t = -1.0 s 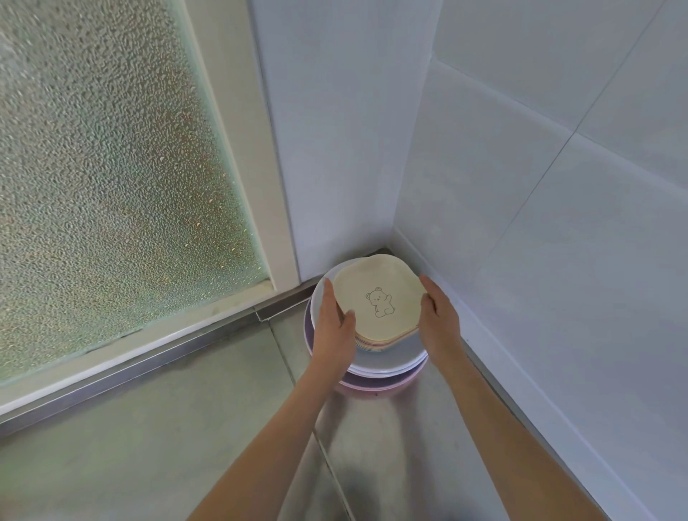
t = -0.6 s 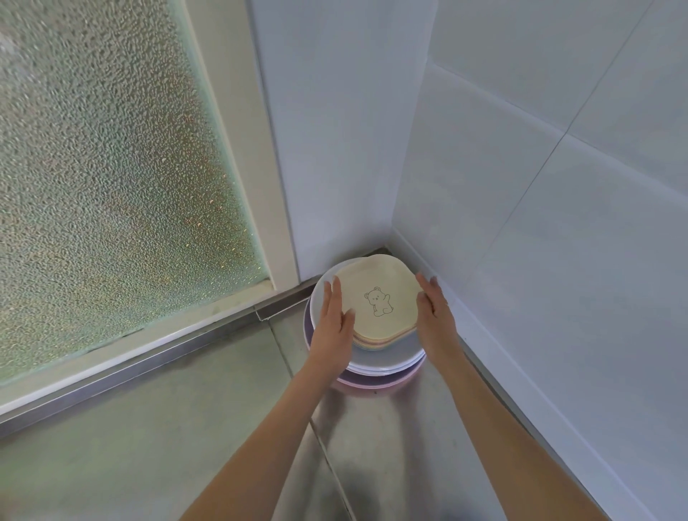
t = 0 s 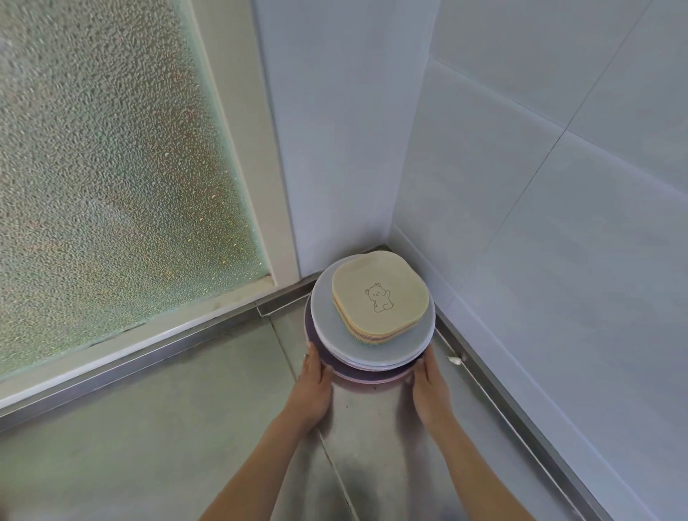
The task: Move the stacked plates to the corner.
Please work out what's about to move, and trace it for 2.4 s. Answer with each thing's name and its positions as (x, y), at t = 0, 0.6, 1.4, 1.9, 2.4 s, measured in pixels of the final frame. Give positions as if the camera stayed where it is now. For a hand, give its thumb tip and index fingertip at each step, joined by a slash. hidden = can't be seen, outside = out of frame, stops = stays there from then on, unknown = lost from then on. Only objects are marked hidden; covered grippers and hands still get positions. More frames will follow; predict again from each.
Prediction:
left hand: (329, 362)/(315, 334) (363, 324)/(349, 292) (342, 297)/(329, 268) (363, 281)/(345, 255) (345, 284)/(323, 263)
right hand: (419, 357)/(419, 331) (410, 298)/(409, 272) (424, 298)/(419, 270) (385, 271)/(396, 248) (418, 288)/(431, 266)

